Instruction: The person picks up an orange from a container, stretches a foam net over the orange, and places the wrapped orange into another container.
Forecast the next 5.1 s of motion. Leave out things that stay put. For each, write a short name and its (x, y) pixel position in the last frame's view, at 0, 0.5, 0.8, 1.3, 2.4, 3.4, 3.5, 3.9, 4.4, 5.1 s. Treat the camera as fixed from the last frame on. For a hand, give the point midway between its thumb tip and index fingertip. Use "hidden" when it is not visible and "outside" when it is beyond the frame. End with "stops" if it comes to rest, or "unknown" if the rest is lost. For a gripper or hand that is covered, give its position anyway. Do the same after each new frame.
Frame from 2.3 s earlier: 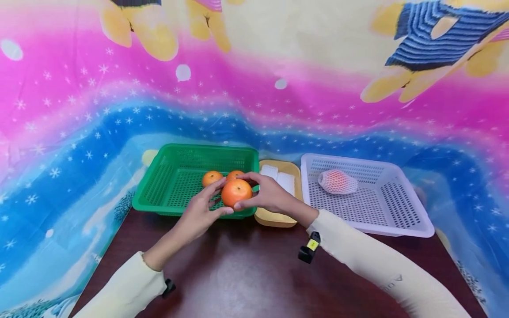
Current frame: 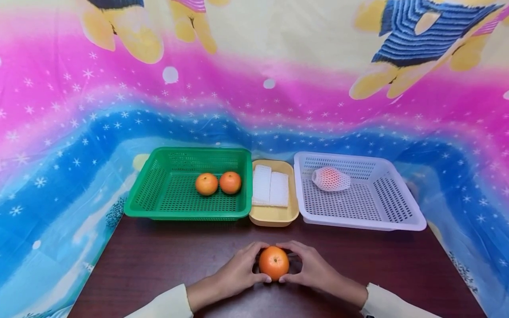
white foam net: (262, 183) (262, 183) (262, 183) (262, 183) (262, 183) (259, 182) (259, 182) (259, 181) (260, 178) (268, 171)
left hand: (275, 265) (275, 267) (275, 267) (276, 266) (256, 218) (268, 222) (267, 221) (267, 221) (267, 219) (273, 218)
right hand: (279, 263) (279, 266) (279, 266) (279, 267) (270, 196) (266, 177) (266, 179) (267, 181) (268, 178) (276, 174)

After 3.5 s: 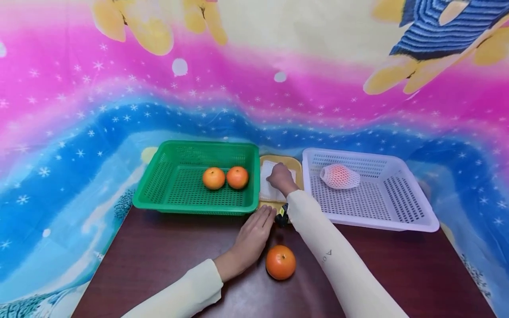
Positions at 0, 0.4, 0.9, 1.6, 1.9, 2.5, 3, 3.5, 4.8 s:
white foam net: (267, 178) (268, 178) (268, 175) (278, 168) (287, 179) (289, 205) (288, 217) (282, 220) (278, 233)
left hand: (274, 218) (274, 217) (274, 215) (280, 215) (280, 214) (275, 216) (280, 216) (282, 217) (282, 225)
right hand: (273, 175) (275, 177) (275, 175) (284, 170) (293, 181) (294, 206) (293, 220) (291, 231) (286, 223)

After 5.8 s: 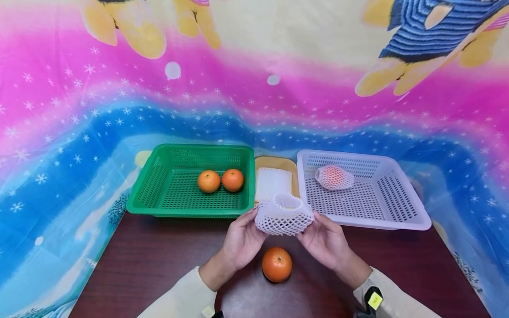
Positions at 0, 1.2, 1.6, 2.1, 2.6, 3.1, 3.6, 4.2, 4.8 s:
orange: (277, 264) (277, 264) (277, 264) (277, 260) (276, 259) (276, 260) (276, 260) (280, 250) (281, 246)
white foam net: (284, 216) (277, 264) (278, 264) (276, 263) (276, 261) (276, 263) (277, 263) (279, 255) (282, 251)
left hand: (263, 209) (261, 251) (260, 250) (265, 258) (268, 264) (270, 265) (271, 267) (274, 256) (275, 253)
right hand: (308, 209) (292, 251) (292, 253) (296, 250) (290, 260) (288, 265) (288, 263) (295, 250) (298, 242)

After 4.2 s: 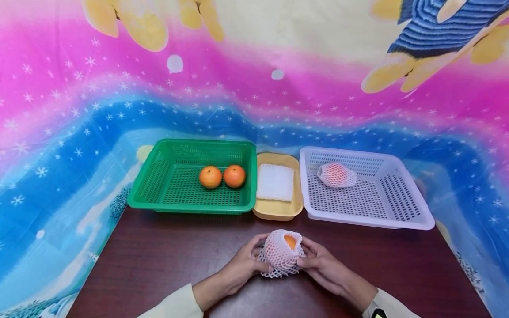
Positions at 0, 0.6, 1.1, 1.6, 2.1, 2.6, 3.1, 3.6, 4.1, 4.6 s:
orange: (282, 248) (283, 244) (283, 238) (284, 230) (284, 229) (284, 230) (285, 234) (290, 234) (325, 194) (336, 181)
white foam net: (281, 253) (283, 248) (283, 242) (284, 233) (284, 233) (284, 234) (285, 237) (290, 238) (324, 195) (333, 181)
left hand: (276, 254) (276, 251) (278, 241) (278, 237) (279, 231) (279, 229) (281, 233) (286, 232) (298, 222) (322, 210)
right hand: (296, 248) (300, 240) (299, 233) (299, 226) (299, 225) (294, 229) (290, 233) (294, 234) (326, 194) (341, 182)

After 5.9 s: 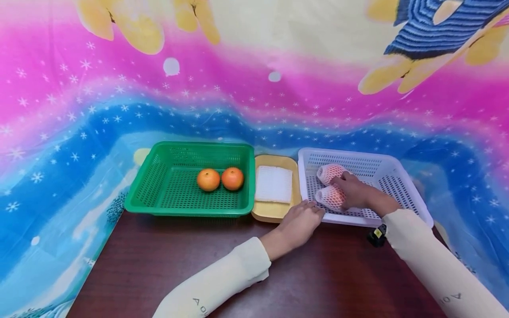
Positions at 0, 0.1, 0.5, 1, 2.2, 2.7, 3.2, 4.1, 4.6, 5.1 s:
orange: (232, 178) (232, 178) (232, 178) (232, 178) (232, 178) (230, 179) (228, 177) (223, 172) (239, 172) (268, 199)
left hand: (321, 215) (321, 216) (322, 215) (323, 215) (189, 212) (181, 210) (179, 210) (180, 209) (185, 209) (231, 208)
right hand: (338, 197) (339, 196) (340, 197) (340, 197) (257, 171) (232, 172) unknown

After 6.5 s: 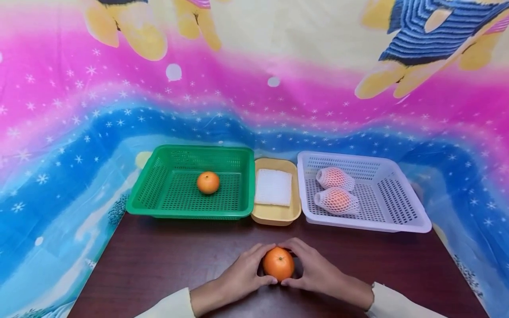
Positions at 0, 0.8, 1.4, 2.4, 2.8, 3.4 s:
left hand: (279, 263) (278, 266) (279, 267) (262, 226) (269, 224) (269, 220)
right hand: (281, 266) (278, 269) (280, 270) (268, 206) (268, 188) (270, 179)

